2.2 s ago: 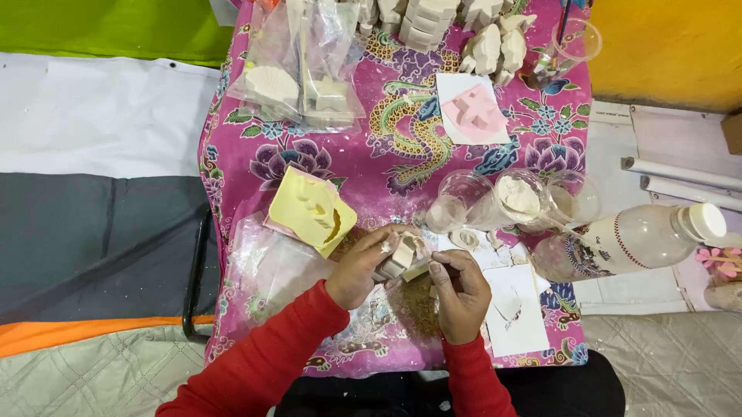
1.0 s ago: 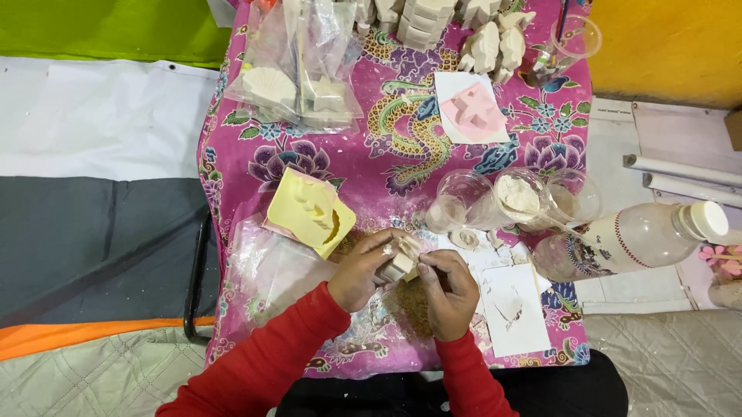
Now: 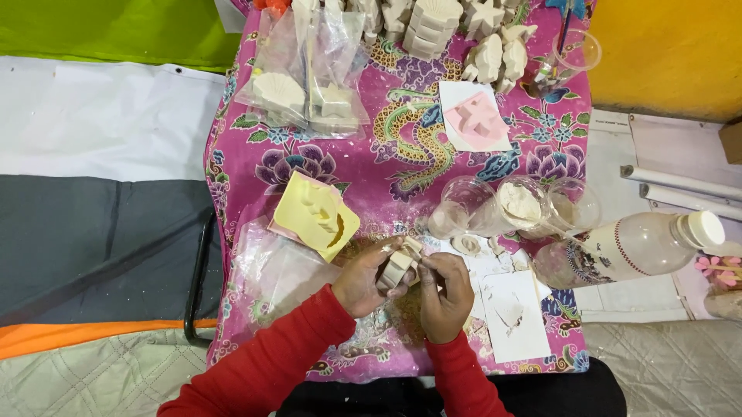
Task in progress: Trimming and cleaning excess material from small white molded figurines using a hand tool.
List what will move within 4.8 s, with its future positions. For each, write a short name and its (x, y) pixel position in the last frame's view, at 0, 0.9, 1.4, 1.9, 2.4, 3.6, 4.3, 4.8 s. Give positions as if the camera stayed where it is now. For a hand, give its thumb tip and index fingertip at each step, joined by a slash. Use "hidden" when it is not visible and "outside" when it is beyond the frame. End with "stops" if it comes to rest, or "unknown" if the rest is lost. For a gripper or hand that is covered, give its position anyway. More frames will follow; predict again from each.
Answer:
thin wooden scraping tool: (417, 257) (422, 249) (424, 249) (417, 250) (416, 249) (416, 259) (406, 267) (396, 266)
left hand: (401, 240)/(412, 249) (404, 243)/(415, 249) (403, 240)/(414, 246) (399, 240)/(410, 242) (396, 240)/(411, 241) (397, 242)/(411, 241) (392, 239)/(406, 246) (392, 236)/(398, 235)
right hand: (422, 266)/(424, 259) (433, 253)/(427, 243) (431, 253)/(427, 243) (427, 255)/(423, 251) (430, 254)/(424, 248) (422, 264)/(422, 257) (420, 273)/(418, 269) (409, 269)/(402, 264)

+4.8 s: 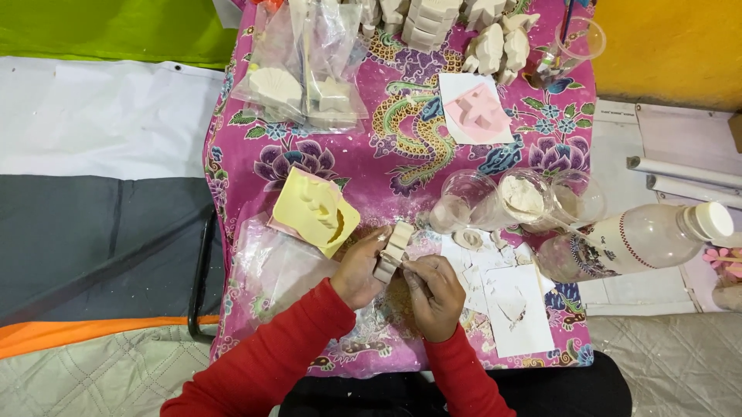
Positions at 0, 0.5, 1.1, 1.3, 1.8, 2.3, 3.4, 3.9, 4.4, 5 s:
small white plaster figurine: (393, 251) (401, 219) (380, 195) (377, 199) (371, 194) (370, 196) (374, 198) (400, 205) (409, 210) (398, 204)
thin wooden scraping tool: (397, 262) (415, 215) (379, 209) (382, 203) (373, 217) (373, 217) (392, 209) (429, 214) (440, 199) (416, 206)
left hand: (392, 231)/(399, 231) (396, 202)/(413, 199) (370, 176)/(392, 177) (369, 179)/(387, 178) (358, 177)/(379, 180) (361, 180)/(380, 179) (360, 187)/(382, 187) (396, 188)/(390, 182) (412, 213)/(413, 201) (399, 198)/(409, 193)
right hand: (410, 264)/(402, 259) (427, 222)/(423, 216) (394, 213)/(389, 208) (396, 210)/(392, 204) (388, 221)/(384, 217) (387, 222)/(382, 217) (382, 225)/(395, 195) (413, 217)/(421, 209) (423, 203)/(423, 194) (424, 214)/(420, 204)

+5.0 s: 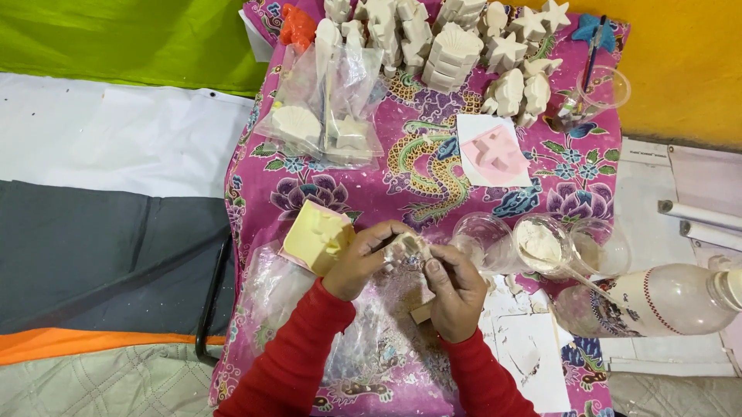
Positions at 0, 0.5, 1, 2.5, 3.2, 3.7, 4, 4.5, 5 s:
small white plaster figurine: (407, 249) (408, 249) (408, 247) (401, 238) (397, 243) (396, 242) (398, 246) (397, 245) (392, 237)
thin wooden scraping tool: (425, 251) (430, 242) (429, 238) (415, 241) (418, 241) (408, 247) (423, 238) (415, 242) (408, 239)
left hand: (408, 243)/(419, 238) (412, 243)/(421, 237) (409, 239)/(418, 233) (401, 233)/(413, 226) (396, 228)/(410, 223) (396, 228)/(409, 223) (395, 229)/(408, 229) (393, 223)/(400, 236) (390, 218)/(406, 216)
right hand: (433, 260)/(430, 249) (439, 256)/(438, 242) (439, 254)/(440, 241) (421, 255)/(420, 243) (424, 253)/(423, 242) (416, 259)/(414, 249) (431, 251)/(430, 239) (420, 255)/(418, 243) (425, 250)/(422, 243)

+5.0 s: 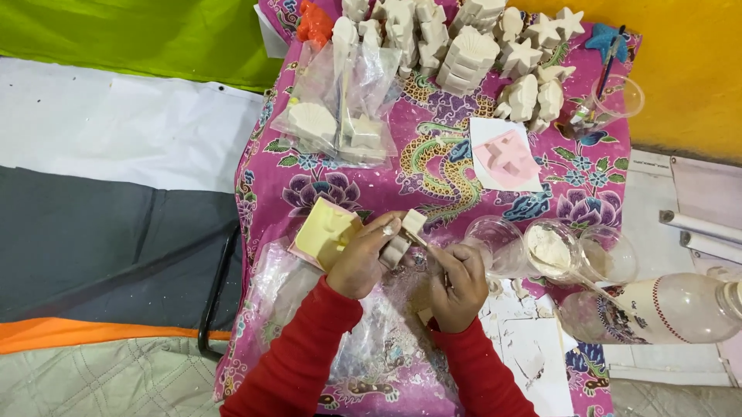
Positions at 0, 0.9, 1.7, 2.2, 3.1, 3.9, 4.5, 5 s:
thin wooden scraping tool: (419, 240) (417, 247) (412, 243) (411, 242) (421, 258) (418, 242) stops
left hand: (400, 219)/(416, 218) (398, 221)/(417, 212) (397, 223)/(413, 217) (396, 225)/(410, 218) (397, 226)/(412, 222) (403, 238)/(414, 232) (402, 227)/(417, 216) (404, 236)/(417, 223)
right hand: (435, 251)/(432, 244) (437, 257)/(433, 252) (434, 253)/(423, 249) (425, 255)/(421, 249) (441, 268)/(437, 263) (432, 251)/(427, 247) stops

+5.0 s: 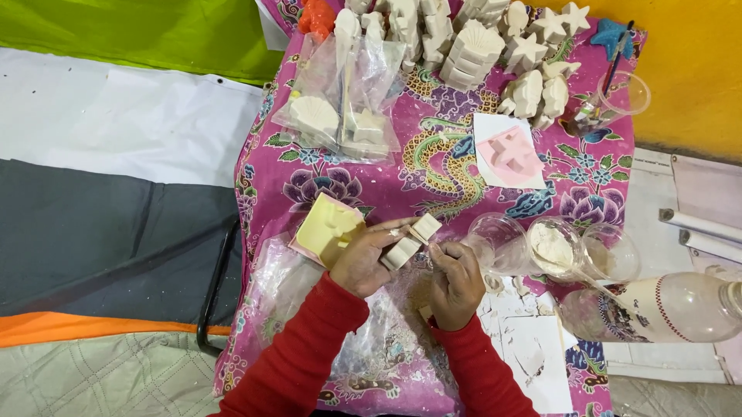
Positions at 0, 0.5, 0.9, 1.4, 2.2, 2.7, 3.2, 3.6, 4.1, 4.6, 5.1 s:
small white plaster figurine: (410, 241) (405, 230) (405, 220) (409, 227) (408, 237) (413, 237) (406, 229) (403, 225) (406, 223) (402, 220) (409, 225)
left hand: (406, 232)/(420, 219) (396, 221)/(412, 210) (393, 218)/(403, 203) (402, 219)/(409, 205) (404, 230)/(415, 220) (405, 229)/(423, 219) (390, 217)/(413, 215) (390, 217)/(406, 208) (396, 217)/(408, 197) (398, 220)/(410, 195) (396, 217)/(414, 205)
right hand: (437, 247)/(430, 245) (439, 245)/(434, 243) (440, 246)/(439, 230) (443, 244)/(436, 232) (440, 244)/(431, 238) (447, 250)/(445, 245) (434, 248)/(432, 234) (424, 254)/(421, 242) (427, 257)/(426, 237) (425, 259)/(423, 241) (428, 254)/(427, 237)

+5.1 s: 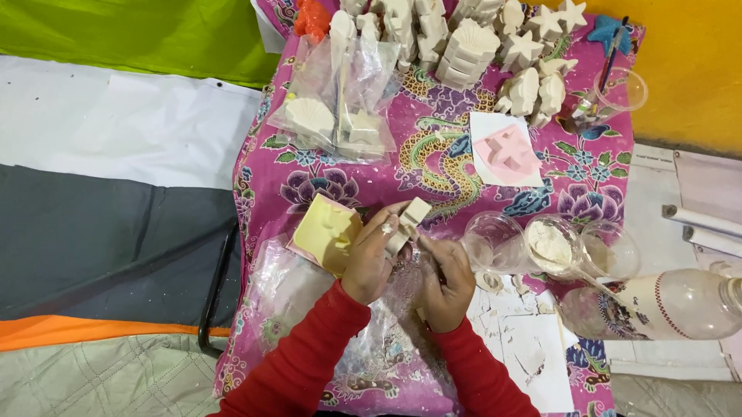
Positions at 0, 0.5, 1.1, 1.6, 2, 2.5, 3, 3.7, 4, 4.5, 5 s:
thin wooden scraping tool: (413, 235) (404, 241) (402, 242) (426, 239) (423, 245) (422, 241) (427, 235) (423, 239) (417, 245) (428, 241) (430, 244)
left hand: (393, 217)/(411, 205) (392, 219)/(408, 205) (387, 216)/(408, 200) (402, 225)/(404, 204) (402, 222)/(408, 207) (411, 231)/(408, 205) (413, 229)/(408, 200) (402, 225)/(402, 207) stops
right hand: (426, 254)/(424, 237) (417, 255)/(413, 240) (417, 257)/(410, 246) (436, 252)/(437, 235) (430, 253)/(429, 242) (431, 253)/(430, 241) (437, 251)/(438, 238) (432, 254)/(432, 241) (428, 256)/(427, 243) (436, 252)/(435, 238) (437, 256)/(437, 244)

